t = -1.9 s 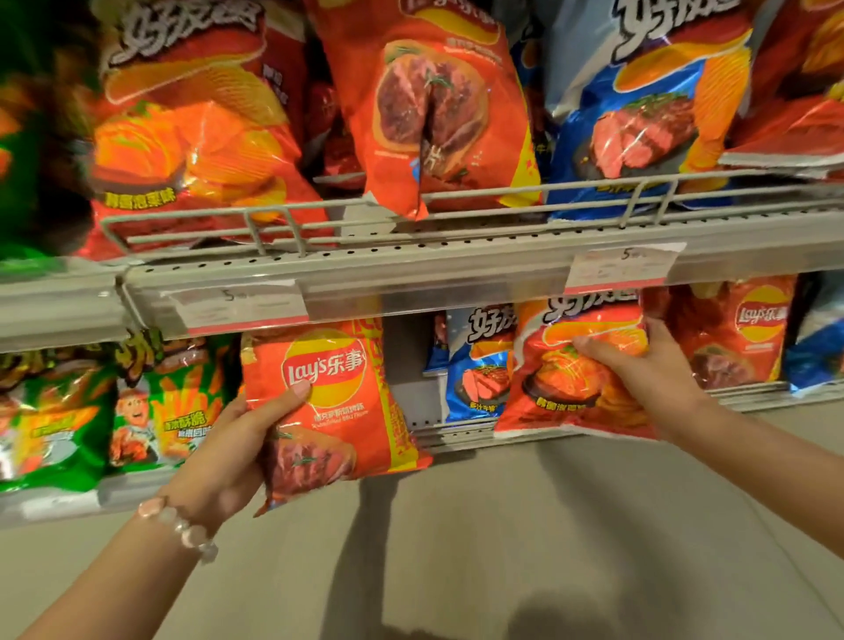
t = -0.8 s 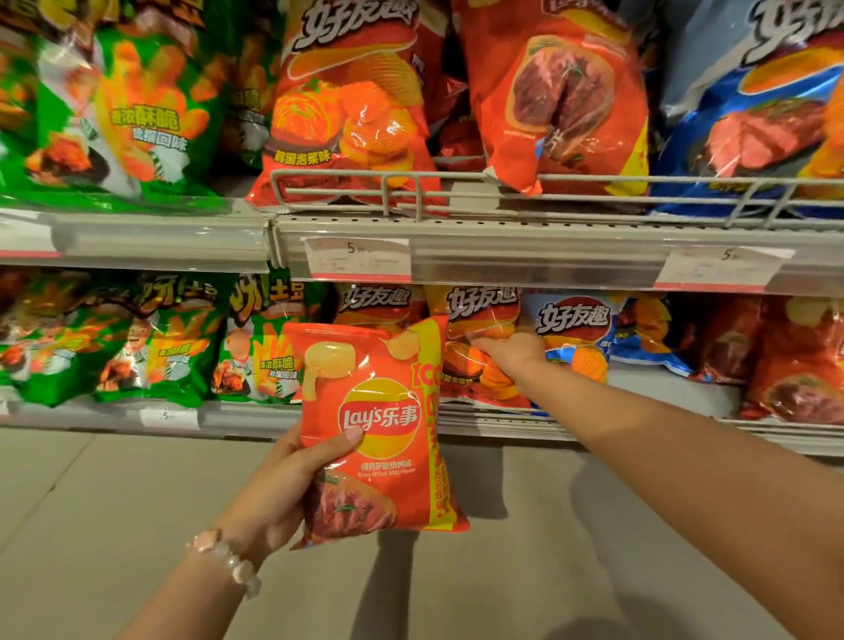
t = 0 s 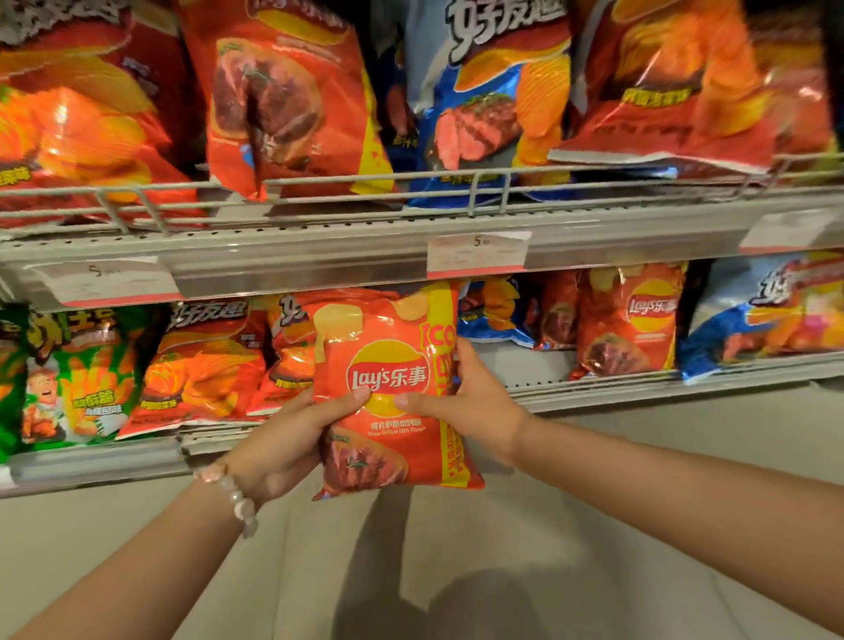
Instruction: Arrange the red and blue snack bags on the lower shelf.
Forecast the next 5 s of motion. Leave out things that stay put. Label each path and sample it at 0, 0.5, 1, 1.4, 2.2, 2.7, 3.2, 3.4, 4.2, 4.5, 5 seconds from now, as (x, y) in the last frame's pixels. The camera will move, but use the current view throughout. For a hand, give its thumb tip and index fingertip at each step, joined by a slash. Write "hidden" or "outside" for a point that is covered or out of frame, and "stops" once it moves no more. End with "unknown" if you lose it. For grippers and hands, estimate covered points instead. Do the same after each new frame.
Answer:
red Lay's chip bag: (392, 392) (521, 364) (576, 346) (553, 343) (402, 368) (406, 367) (518, 363) (579, 361) (732, 309) (720, 321) (713, 320)
blue steak chip bag: (742, 314) (742, 314) (742, 314) (719, 317) (544, 344) (505, 331) (502, 343) (501, 347) (497, 365) stops
left hand: (377, 391)/(383, 382) (542, 373)/(500, 325) (599, 347)/(567, 311) (578, 341)/(543, 308) (418, 371)/(399, 332) (409, 372)/(392, 329) (541, 373)/(505, 330) (610, 365)/(570, 322) (681, 226)/(810, 169) (686, 228)/(813, 175) (695, 227)/(804, 172)
right hand: (392, 399)/(421, 340) (541, 362)/(564, 313) (743, 314)/(835, 283) (721, 325)/(797, 287) (544, 335)/(600, 290) (483, 329)/(545, 301) (550, 340)/(569, 295) (609, 341)/(619, 304) (768, 274)/(775, 255) (759, 302)/(764, 276) (745, 297)/(787, 270)

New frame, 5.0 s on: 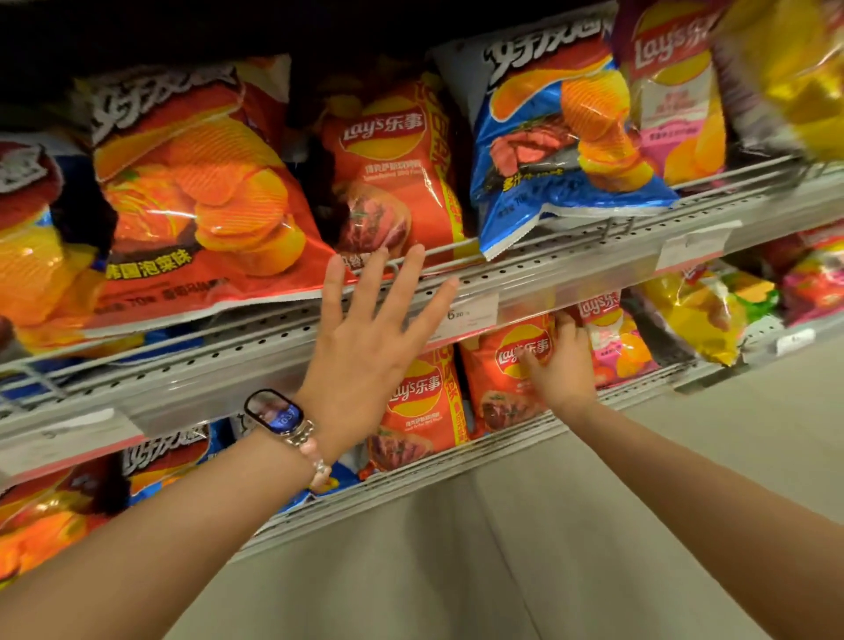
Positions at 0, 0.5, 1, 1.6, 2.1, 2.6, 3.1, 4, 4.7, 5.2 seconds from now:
red-orange kimchi chip bag: (204, 198) (204, 198) (204, 198) (217, 196) (209, 195) (33, 191) outside outside outside outside
blue steak chip bag: (561, 132) (561, 132) (536, 134) (534, 146) (521, 123) (357, 151) (229, 196) (236, 194) stops
left hand: (369, 333)/(439, 265) (377, 361)/(433, 272) (360, 312)/(308, 185) (268, 202)/(148, 125) (241, 195)/(111, 105) (27, 209)/outside outside outside outside outside
right hand: (517, 354)/(554, 315) (518, 366)/(543, 331) (529, 138)/(535, 77) (508, 144)/(564, 47) (498, 106)/outside (308, 103)/outside (168, 205)/(235, 96) outside/(38, 94) outside outside

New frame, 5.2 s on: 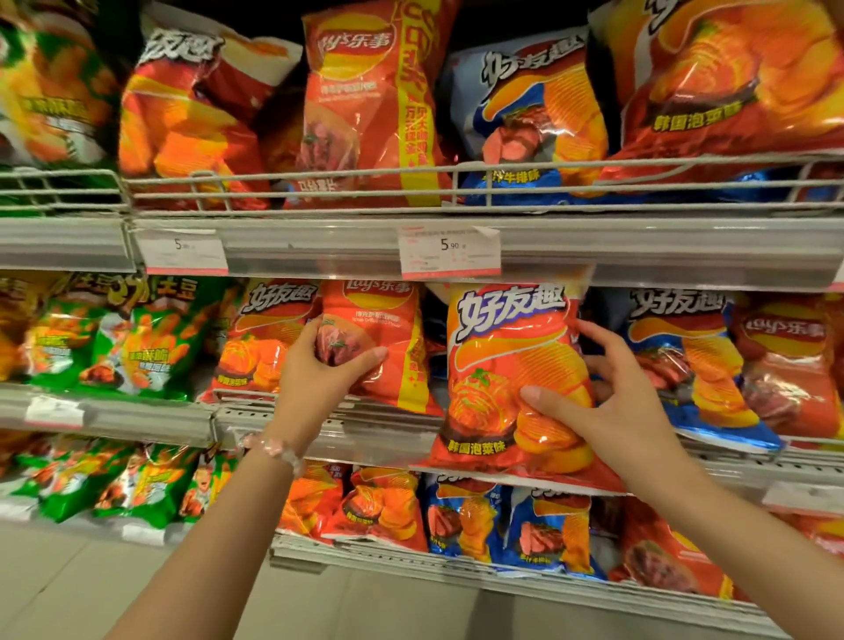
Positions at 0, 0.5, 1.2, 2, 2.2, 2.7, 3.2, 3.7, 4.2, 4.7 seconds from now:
red-orange kimchi chip bag: (517, 380) (422, 351) (403, 342) (407, 350) stops
red Lay's chip bag: (373, 343) (260, 362) (293, 372) (608, 412) (734, 417) outside outside outside outside outside
left hand: (387, 352)/(353, 331) (268, 381)/(244, 355) (303, 407)/(276, 376) (645, 489)/(551, 388) (767, 503)/(633, 364) (709, 441)/(729, 371) (719, 432)/(713, 381) (843, 411)/outside outside outside
right hand: (532, 399)/(571, 314) (415, 343)/(472, 294) (390, 350)/(439, 299) (613, 412)/(691, 340) (751, 401)/(798, 337) outside outside outside outside outside

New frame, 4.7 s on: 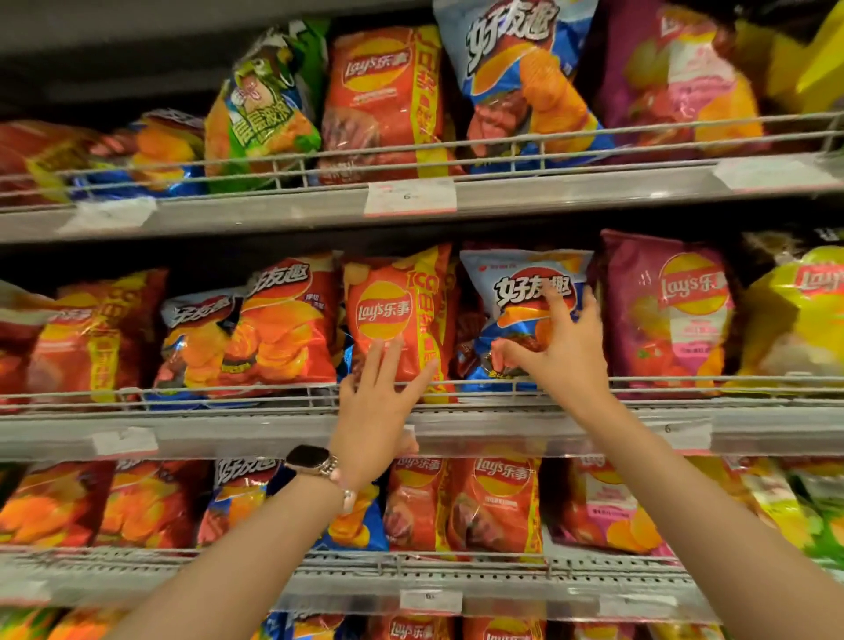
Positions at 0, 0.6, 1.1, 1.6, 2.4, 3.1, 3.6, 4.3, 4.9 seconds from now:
blue steak chip bag: (525, 317) (521, 298) (449, 328) (369, 326) (290, 347) (186, 314) (198, 332) outside outside
red-orange kimchi chip bag: (283, 327) (283, 327) (283, 327) (279, 304) (179, 311) (102, 314) (131, 311) (112, 329) (158, 334)
left hand: (418, 432)/(435, 350) (415, 432)/(433, 348) (334, 350)/(300, 295) (295, 334)/(235, 284) (196, 355)/(128, 278) (97, 365)/(54, 282) (134, 352)/(92, 278) (108, 379)/(82, 300) (88, 350)/(40, 306)
right hand: (499, 340)/(548, 279) (507, 299)/(556, 248) (444, 338)/(485, 265) (367, 343)/(410, 269) (294, 359)/(335, 290) (231, 311)/(265, 262) (255, 347)/(282, 305) (76, 335)/(167, 277) (131, 335)/(216, 274)

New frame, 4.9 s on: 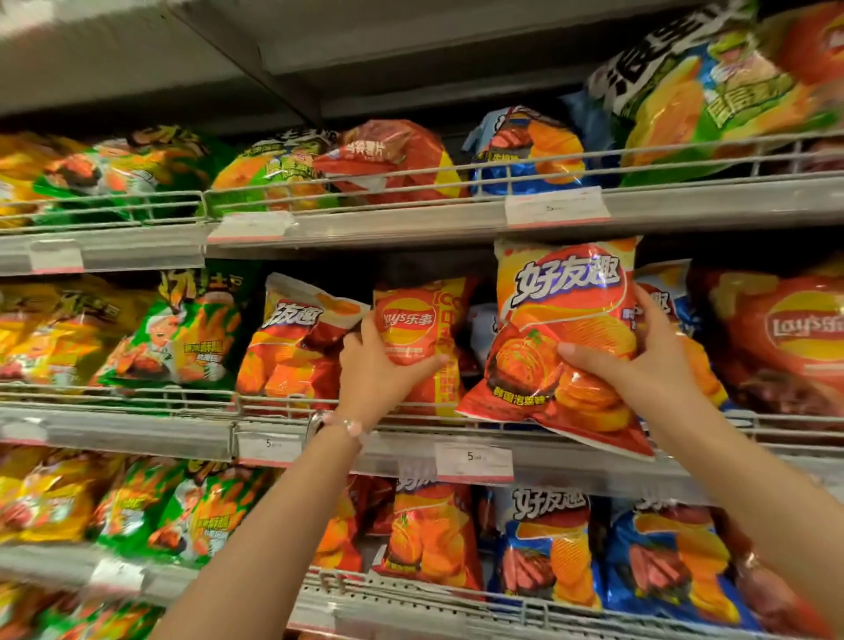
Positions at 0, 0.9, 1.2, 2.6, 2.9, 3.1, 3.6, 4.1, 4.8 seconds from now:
red-orange kimchi chip bag: (561, 343) (560, 340) (492, 331) hidden (433, 345) stops
red Lay's chip bag: (419, 343) (397, 319) (336, 337) (442, 341) (535, 346) (592, 347) outside outside outside
left hand: (448, 357)/(374, 309) (426, 327)/(368, 274) (359, 355)/(298, 288) (478, 395)/(391, 304) (585, 419)/(485, 306) (663, 426)/(532, 306) (824, 474)/(720, 339) (750, 495)/(702, 368) (762, 489)/(695, 374)
right hand: (559, 343)/(627, 278) (554, 340)/(613, 276) (478, 328)/(533, 268) (445, 324)/(505, 288) (517, 345)/(585, 294) (575, 344)/(638, 294) outside outside outside

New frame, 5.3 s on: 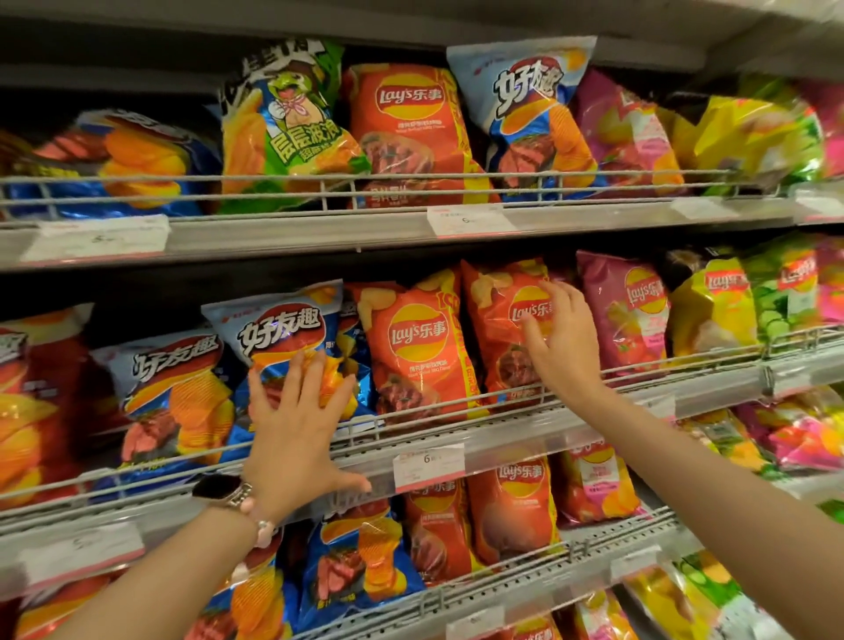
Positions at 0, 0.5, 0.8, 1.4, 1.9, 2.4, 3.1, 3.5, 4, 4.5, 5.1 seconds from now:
blue steak chip bag: (530, 121) (530, 121) (530, 121) (530, 121) (530, 124) (543, 69) (501, 55) (454, 40) (296, 44) (245, 101) outside
green cartoon corn chip bag: (287, 129) (287, 129) (287, 129) (287, 129) (287, 129) (287, 129) (288, 75) (223, 19) outside outside outside
left hand: (375, 501)/(339, 397) (351, 247)/(395, 168) (344, 255)/(394, 210) (361, 226)/(416, 181) (449, 149)/(392, 88) (418, 91)/(365, 65) (333, 32)/(227, 92) outside/(162, 35) outside outside outside
right hand: (529, 312)/(544, 282) (510, 245)/(493, 213) (515, 229)/(493, 209) (531, 109)/(557, 103) (509, 138)/(566, 112) (529, 47)/(573, 54) (479, 57)/(529, 75) (436, 47)/(480, 73) (274, 45)/(345, 85) (220, 123)/(307, 138) outside/(143, 42)

